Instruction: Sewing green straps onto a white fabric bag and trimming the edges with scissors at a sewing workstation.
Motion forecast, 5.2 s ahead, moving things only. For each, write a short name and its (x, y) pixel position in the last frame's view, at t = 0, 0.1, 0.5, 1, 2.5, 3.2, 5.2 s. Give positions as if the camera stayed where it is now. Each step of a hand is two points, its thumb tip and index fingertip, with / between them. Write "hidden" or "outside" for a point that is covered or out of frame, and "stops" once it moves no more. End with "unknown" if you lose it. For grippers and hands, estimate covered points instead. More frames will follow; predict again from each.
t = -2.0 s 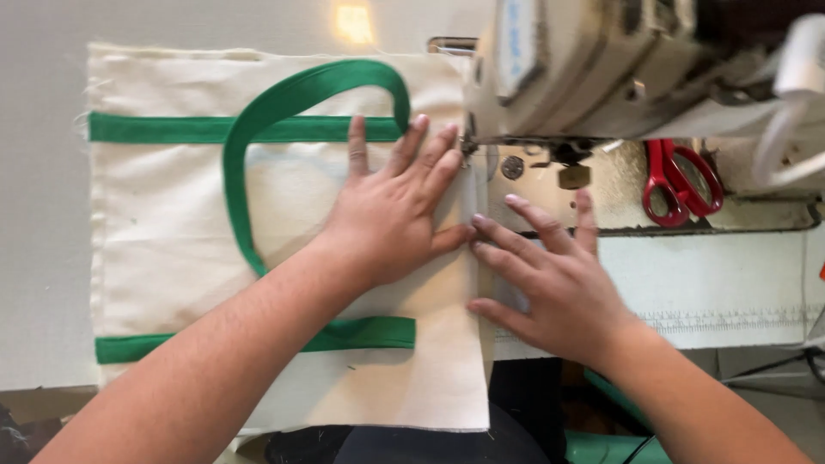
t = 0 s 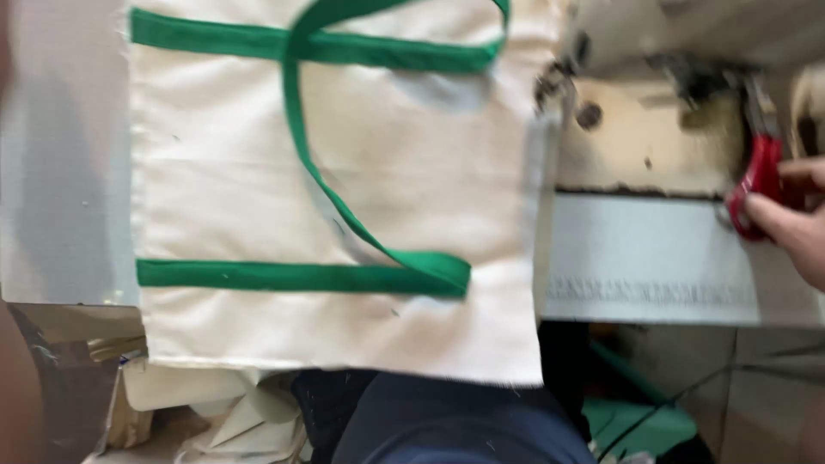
white fabric bag with green straps: (338, 180) (338, 180) (335, 174) (340, 167) (326, 90) (319, 34) (206, 36)
right hand: (745, 198)/(762, 176) (736, 198)/(764, 174) (585, 328)/(591, 315) (525, 378)/(522, 380) (545, 294)/(528, 273) (550, 230)/(530, 207) (737, 217)/(753, 180)

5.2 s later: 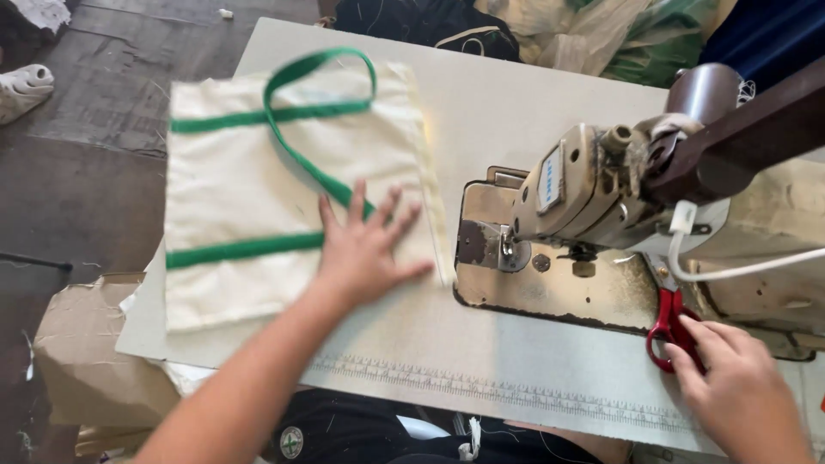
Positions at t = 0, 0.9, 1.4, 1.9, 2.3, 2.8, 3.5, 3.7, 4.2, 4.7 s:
white fabric bag with green straps: (299, 191) (277, 288) (292, 299) (298, 296) (289, 293) (295, 293) (295, 295) (288, 302) stops
red-handled scissors: (669, 309) outside outside outside (528, 444) (514, 436) (525, 412) (527, 406) (497, 382) (487, 351)
left hand: (435, 264)/(418, 201) (446, 354)/(421, 283) (453, 357)/(419, 283) (456, 359)/(419, 280) (457, 368)/(417, 285) (451, 387)/(418, 303) (453, 404)/(446, 354) (473, 436)/(464, 351) outside/(459, 374) outside/(458, 382)
right hand: (679, 354)/(688, 326) outside outside outside outside outside (500, 422)/outside (504, 419)/outside (471, 405)/(462, 411) (459, 362)/(463, 400)

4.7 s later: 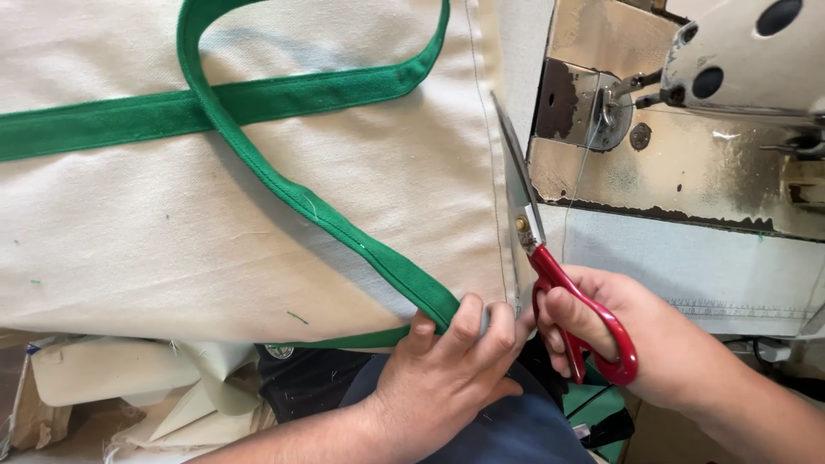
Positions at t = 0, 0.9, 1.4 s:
white fabric bag with green straps: (251, 206) (243, 203) (212, 175)
red-handled scissors: (538, 251) (531, 153) (591, 265)
left hand: (506, 392)/(528, 308) (501, 402)/(528, 319) (445, 290)/(427, 168)
right hand: (546, 293)/(532, 327) (540, 178)/(526, 238) (575, 322)/(625, 324)

